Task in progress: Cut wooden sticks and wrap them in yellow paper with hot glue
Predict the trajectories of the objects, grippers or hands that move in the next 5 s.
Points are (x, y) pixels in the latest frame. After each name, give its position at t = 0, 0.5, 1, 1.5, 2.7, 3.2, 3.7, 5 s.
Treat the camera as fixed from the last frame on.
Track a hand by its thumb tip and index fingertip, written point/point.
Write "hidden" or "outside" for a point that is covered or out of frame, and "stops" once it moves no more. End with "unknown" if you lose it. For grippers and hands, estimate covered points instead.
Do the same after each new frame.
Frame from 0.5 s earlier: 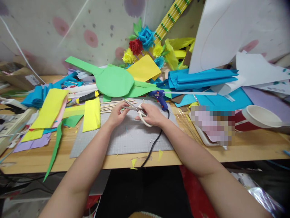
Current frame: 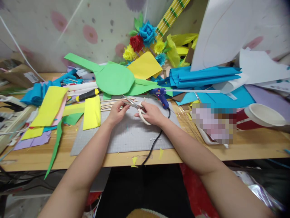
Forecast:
white-handled scissors: (138, 108) (140, 107) (138, 108) (138, 107) (149, 98) (147, 99) (149, 97) (146, 98)
shorter wooden stick: (121, 107) (121, 106) (120, 107) (120, 106) (120, 117) (127, 124) (127, 124) (117, 97)
longer wooden stick: hidden hidden hidden hidden hidden (116, 106) (124, 108) (113, 90)
left hand: (129, 105)/(130, 105) (129, 104)/(131, 104) (130, 104)/(130, 105) (128, 104)/(131, 104) (139, 113)/(136, 114) (123, 106)/(120, 105) (133, 106)/(132, 107) (119, 99)/(117, 97)
right hand: (135, 114)/(141, 110) (135, 114)/(142, 110) (134, 116)/(140, 112) (135, 112)/(142, 111) (144, 101)/(149, 105) (145, 104)/(149, 104) (142, 102)/(145, 103) (141, 103)/(144, 104)

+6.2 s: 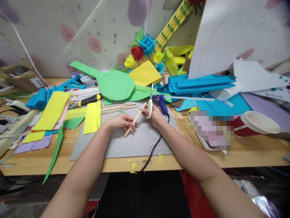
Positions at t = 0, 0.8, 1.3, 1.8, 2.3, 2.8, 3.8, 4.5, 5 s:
white-handled scissors: (150, 102) (150, 101) (148, 102) (148, 100) (145, 111) (140, 116) (141, 115) (139, 114) (135, 114)
shorter wooden stick: (131, 127) (129, 127) (128, 128) (129, 128) (115, 121) (117, 123) (117, 122) (110, 123) (110, 123)
longer wooden stick: (135, 120) (132, 121) (131, 121) (132, 121) (117, 113) (120, 118) (121, 117) (121, 113) (121, 115)
left hand: (136, 126)/(137, 126) (133, 127)/(135, 126) (140, 115)/(140, 118) (140, 116)/(141, 118) (123, 109)/(124, 111) (125, 115)/(127, 117) (127, 116)/(129, 117) (129, 107)/(131, 109) (129, 112)/(131, 115)
right hand: (141, 109)/(146, 107) (140, 110)/(145, 107) (138, 110)/(143, 108) (138, 109)/(144, 105) (142, 119)/(145, 116) (139, 127)/(143, 120) (140, 118)/(143, 119) (139, 119)/(141, 119) (135, 120)/(138, 119)

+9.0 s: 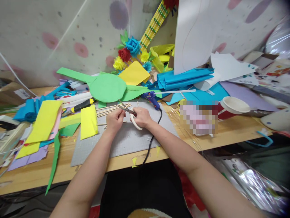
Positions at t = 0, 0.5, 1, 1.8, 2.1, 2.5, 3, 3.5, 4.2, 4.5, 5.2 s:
white-handled scissors: (130, 112) (130, 112) (129, 113) (129, 112) (129, 112) (129, 112) (129, 112) (136, 110) (139, 118) stops
longer wooden stick: (116, 114) (116, 116) (115, 117) (115, 115) (115, 115) (114, 115) (115, 117) (105, 115) (119, 121) (121, 123) (121, 123)
left hand: (124, 111)/(124, 116) (124, 112)/(123, 118) (121, 112)/(123, 118) (123, 112)/(124, 116) (124, 112)/(125, 115) (123, 111)/(125, 112) (123, 111)/(124, 111) (112, 106)/(113, 106) (128, 113)/(128, 114) (134, 117)/(131, 119) (134, 119)/(131, 121)
right hand: (130, 117)/(133, 116) (131, 117)/(132, 115) (130, 117)/(131, 115) (130, 118)/(133, 116) (130, 118)/(132, 115) (129, 117)/(132, 116) (129, 117)/(132, 116) (136, 115)/(138, 111) (133, 107)/(133, 110) (128, 108)/(131, 118) (127, 113)/(130, 122)

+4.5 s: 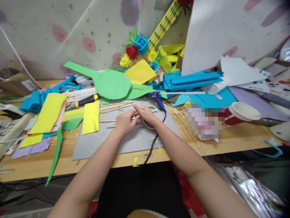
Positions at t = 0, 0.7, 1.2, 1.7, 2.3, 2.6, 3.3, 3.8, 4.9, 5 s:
white-handled scissors: (143, 117) (143, 117) (142, 116) (143, 113) (136, 110) (131, 113) (130, 113) (131, 113) (131, 111) (131, 108)
longer wooden stick: (124, 121) (124, 121) (111, 115) (110, 115) (110, 113) (112, 113) (114, 114) (115, 112) (115, 109) (116, 106)
left hand: (138, 116)/(134, 117) (137, 118)/(135, 119) (123, 108)/(122, 111) (118, 108)/(120, 110) (118, 107)/(120, 109) (120, 109)/(123, 111) (122, 110)/(124, 111) (123, 110)/(125, 112) (124, 109)/(125, 110) (126, 109)/(125, 107)
right hand: (133, 106)/(134, 117) (132, 111)/(134, 121) (142, 115)/(143, 111) (149, 117)/(148, 112) (132, 118)/(137, 112) (128, 120)/(133, 117) (127, 121)/(133, 118) (131, 116)/(134, 116) (131, 116)/(134, 116) (132, 113)/(135, 114)

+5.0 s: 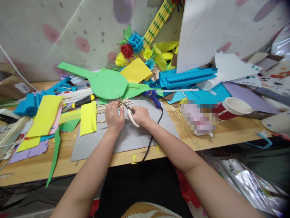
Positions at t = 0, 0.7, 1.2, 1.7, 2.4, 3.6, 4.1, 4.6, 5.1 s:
white-handled scissors: (128, 108) (131, 102) (132, 101) (130, 108) (129, 109) (133, 103) (134, 104) (131, 109) (129, 110)
longer wooden stick: (113, 107) (112, 101) (116, 103) (114, 109) (114, 111) (113, 99) (117, 106) (116, 110) (115, 111)
left hand: (123, 108)/(122, 106) (140, 114)/(134, 104) (137, 112)/(132, 102) (124, 108)/(123, 106) (124, 110)/(125, 111) (143, 116)/(132, 103) (133, 111)/(129, 106) (123, 109)/(126, 113) (124, 109)/(126, 113)

